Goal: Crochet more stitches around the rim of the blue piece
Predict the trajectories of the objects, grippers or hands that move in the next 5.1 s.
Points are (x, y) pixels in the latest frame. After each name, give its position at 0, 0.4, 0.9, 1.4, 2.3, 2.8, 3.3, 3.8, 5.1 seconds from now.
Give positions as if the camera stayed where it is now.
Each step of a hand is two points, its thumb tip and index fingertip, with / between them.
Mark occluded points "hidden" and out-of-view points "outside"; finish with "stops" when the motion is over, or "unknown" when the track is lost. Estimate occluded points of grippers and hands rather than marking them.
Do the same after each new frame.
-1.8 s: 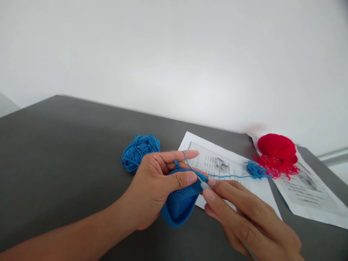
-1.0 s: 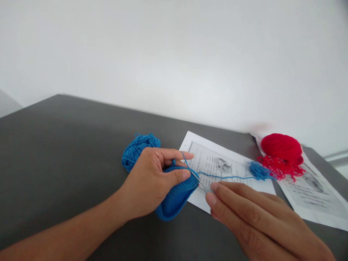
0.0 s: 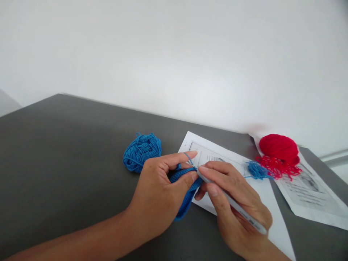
blue crocheted piece: (185, 191) (183, 185) (184, 191) (181, 195) (175, 193) (171, 195) (169, 197) (182, 194) (186, 207)
grey-handled crochet hook: (226, 197) (225, 197) (221, 212) (236, 209) (247, 207) (256, 211) (245, 193) (236, 178) (241, 188)
left hand: (200, 170)/(197, 155) (200, 166)/(199, 163) (207, 176)/(196, 149) (208, 174)/(198, 149) (203, 178)/(198, 158) (201, 185)/(200, 169) (198, 189)/(191, 184) (205, 174)/(199, 164) (213, 190)/(199, 156)
right hand: (210, 184)/(199, 172) (210, 185)/(200, 175) (206, 198)/(198, 180) (220, 199)/(212, 185) (235, 205)/(223, 191) (237, 211)/(225, 195) unknown

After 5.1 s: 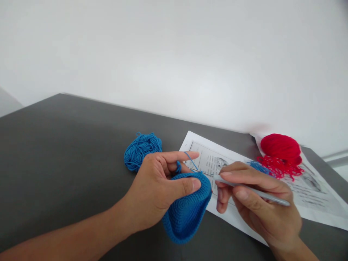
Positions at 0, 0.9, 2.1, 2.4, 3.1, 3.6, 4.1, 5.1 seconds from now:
blue crocheted piece: (186, 207) (184, 202) (185, 197) (184, 192) (184, 191) (182, 193) (181, 194) (180, 197)
grey-handled crochet hook: (241, 188) (249, 193) (228, 204) (217, 210) stops
left hand: (213, 189)/(200, 155) (204, 183)/(198, 153) (207, 168)/(195, 149) (214, 170)/(197, 149) (204, 166)/(198, 149) (208, 168)/(201, 150) (209, 168)/(197, 148) (210, 171)/(199, 149)
right hand: (237, 191)/(228, 176) (239, 195)/(228, 183) (214, 196)/(204, 184) (208, 204)/(206, 187) (206, 202)/(206, 186) (210, 212)/(209, 198) (211, 204)/(208, 190) (217, 211)/(199, 197)

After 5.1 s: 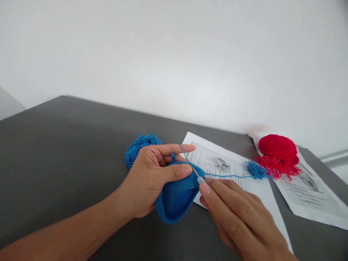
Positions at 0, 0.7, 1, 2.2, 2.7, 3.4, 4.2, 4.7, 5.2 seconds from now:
blue crocheted piece: (179, 192) (173, 185) (174, 185) (182, 187) (177, 189) (171, 190) (167, 193) (171, 193) (183, 195)
grey-handled crochet hook: (215, 205) (217, 200) (244, 205) (216, 204) (224, 200) (242, 197) (252, 203) (235, 178) (223, 173)
left hand: (207, 167)/(197, 147) (193, 164)/(192, 150) (190, 167)/(194, 159) (200, 166)/(195, 152) (207, 169)/(197, 151) (193, 171)/(192, 162) (203, 177)/(192, 175) (202, 178)/(192, 172) (211, 182)/(199, 175)
right hand: (215, 207)/(198, 193) (228, 214)/(201, 196) (223, 196)/(211, 187) (205, 193)/(199, 176) (213, 194)/(207, 181) (229, 192)/(220, 181) (235, 204)/(225, 190) (240, 176)/(228, 170) (216, 170)/(211, 162)

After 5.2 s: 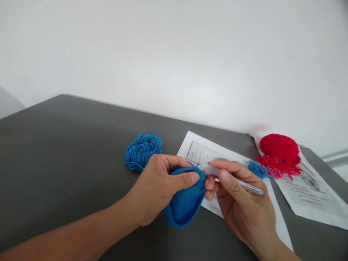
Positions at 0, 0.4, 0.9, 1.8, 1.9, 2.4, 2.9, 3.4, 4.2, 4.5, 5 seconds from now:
blue crocheted piece: (185, 197) (184, 198) (183, 200) (182, 195) (182, 194) (181, 185) (184, 181) (184, 185) (183, 191) (180, 187) (176, 181)
grey-handled crochet hook: (226, 176) (225, 178) (227, 181) (241, 190) (241, 191) (239, 197) (221, 203) (230, 202) (225, 203) (227, 197) (226, 197)
left hand: (213, 184)/(201, 177) (213, 177)/(202, 166) (214, 179)/(198, 156) (203, 175)/(197, 157) (200, 172)/(196, 156) (196, 167)/(193, 154) (191, 169)/(198, 169) (202, 176)/(206, 161) (212, 174)/(198, 147) (199, 166)/(193, 146) (192, 164)/(193, 153)
right hand: (219, 173)/(214, 164) (220, 176)/(216, 166) (221, 182)/(218, 171) (225, 188)/(222, 179) (225, 187)/(220, 178) (217, 190)/(210, 180) (207, 191)/(199, 180) (213, 194)/(208, 181) (215, 201)/(207, 189) (228, 208)/(209, 191) (239, 232)/(207, 203)

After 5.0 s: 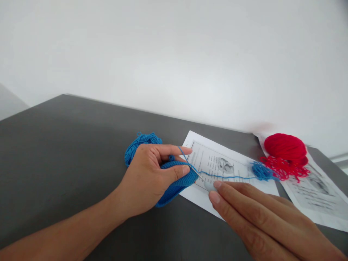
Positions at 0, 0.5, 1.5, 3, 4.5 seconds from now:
blue crocheted piece: (176, 183) (178, 183) (183, 180) (174, 191) (171, 192)
grey-handled crochet hook: (228, 202) (249, 190) (233, 200) (244, 210) (238, 182)
left hand: (192, 166)/(193, 154) (193, 167)/(195, 163) (194, 168)/(194, 148) (204, 173)/(195, 149) (198, 173)/(196, 164)
right hand: (243, 240)/(208, 208) (237, 185)/(230, 176) (215, 181)/(205, 174) (222, 199)/(223, 187) (242, 183)/(233, 174)

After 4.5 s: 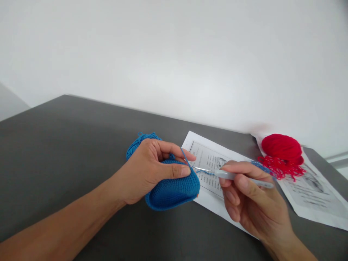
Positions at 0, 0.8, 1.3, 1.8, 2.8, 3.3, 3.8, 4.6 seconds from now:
blue crocheted piece: (172, 187) (186, 190) (188, 191) (221, 201) (315, 202) (317, 183) outside hidden
grey-handled crochet hook: (235, 177) (218, 179) (222, 183) (264, 180) outside outside hidden hidden
small tangle of blue yarn: (260, 167) (260, 167) (260, 167) hidden hidden (264, 187) (255, 180) (255, 180)
left hand: (198, 169)/(196, 161) (205, 169)/(195, 150) (208, 172)/(197, 148) (200, 183)/(218, 160) (150, 159)/(159, 138) (90, 135)/(95, 113) (83, 132)/(96, 117) (135, 148)/(128, 136)
right hand: (239, 178)/(231, 170) (202, 177)/(205, 165) (202, 181)/(208, 170) (251, 186)/(257, 170) outside outside unknown

